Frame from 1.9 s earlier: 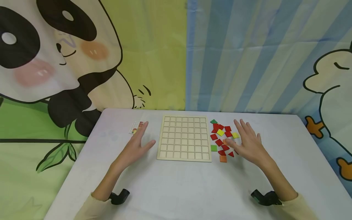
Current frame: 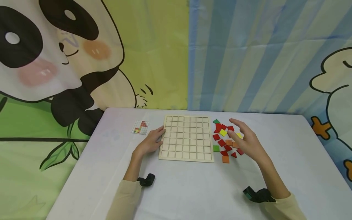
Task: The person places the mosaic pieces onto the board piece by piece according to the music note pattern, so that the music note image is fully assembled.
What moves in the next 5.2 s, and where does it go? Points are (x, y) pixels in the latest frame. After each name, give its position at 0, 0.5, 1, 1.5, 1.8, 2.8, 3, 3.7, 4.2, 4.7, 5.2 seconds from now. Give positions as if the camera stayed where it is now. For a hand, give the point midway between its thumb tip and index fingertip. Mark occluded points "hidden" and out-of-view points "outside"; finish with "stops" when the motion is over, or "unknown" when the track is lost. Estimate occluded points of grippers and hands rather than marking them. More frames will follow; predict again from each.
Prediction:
red square tile: (218, 126) (218, 126) (218, 126) (218, 126) (218, 126) (217, 124) (217, 125) (193, 122) (187, 118) stops
right hand: (228, 126) (228, 129) (225, 130) (219, 129) (219, 130) (218, 128) (218, 128) (191, 123) (185, 120) (185, 120) (190, 122)

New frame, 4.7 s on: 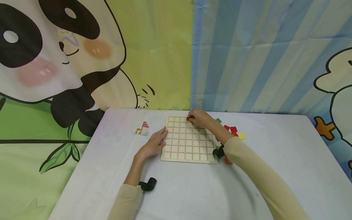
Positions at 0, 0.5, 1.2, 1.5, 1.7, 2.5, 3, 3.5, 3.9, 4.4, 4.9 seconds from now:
red triangle tile: (221, 130) (221, 130) (221, 130) (221, 130) (222, 129) (214, 125) (195, 118) stops
right hand: (187, 120) (193, 122) (222, 133) (219, 132) (219, 133) (212, 125) (194, 119) (193, 120) (193, 121) (206, 124) (230, 139)

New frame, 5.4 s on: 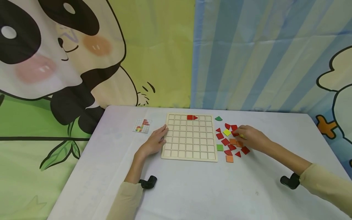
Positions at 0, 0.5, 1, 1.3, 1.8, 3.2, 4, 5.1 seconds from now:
red square tile: (234, 127) (234, 127) (234, 127) (234, 127) (234, 127) (189, 124) stops
right hand: (234, 139) (231, 138) (232, 136) (233, 135) (234, 132) (187, 126) (188, 124) (221, 139)

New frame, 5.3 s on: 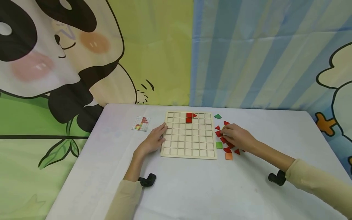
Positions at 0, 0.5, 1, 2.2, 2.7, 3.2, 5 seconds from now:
red square tile: (219, 134) (219, 134) (218, 135) (189, 128) stops
right hand: (222, 138) (218, 138) (218, 141) (187, 129) (187, 128) (186, 127) (229, 145)

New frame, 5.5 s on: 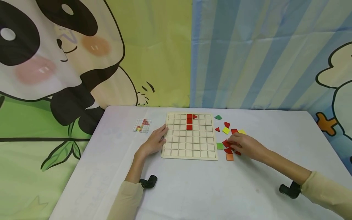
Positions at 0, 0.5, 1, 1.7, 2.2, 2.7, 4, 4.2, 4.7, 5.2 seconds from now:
orange square tile: hidden hidden (231, 140) (229, 135) (195, 139) (189, 135) stops
right hand: (228, 147) (226, 146) (232, 145) (228, 141) (194, 142) (188, 137) (221, 155) (227, 156) (234, 137) (230, 132)

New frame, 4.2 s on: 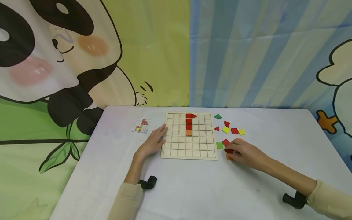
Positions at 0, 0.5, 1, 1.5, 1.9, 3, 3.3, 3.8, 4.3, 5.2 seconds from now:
red square tile: (234, 131) (234, 131) (232, 127) (196, 121) stops
red triangle tile: (217, 129) (217, 129) (217, 129) (217, 129) (217, 129) (217, 129) (217, 129) (217, 129) (219, 127) (203, 120)
right hand: (227, 156) (234, 137) (230, 131) (195, 124) (193, 124) (199, 126) (217, 131) (216, 131) (216, 129) (200, 122)

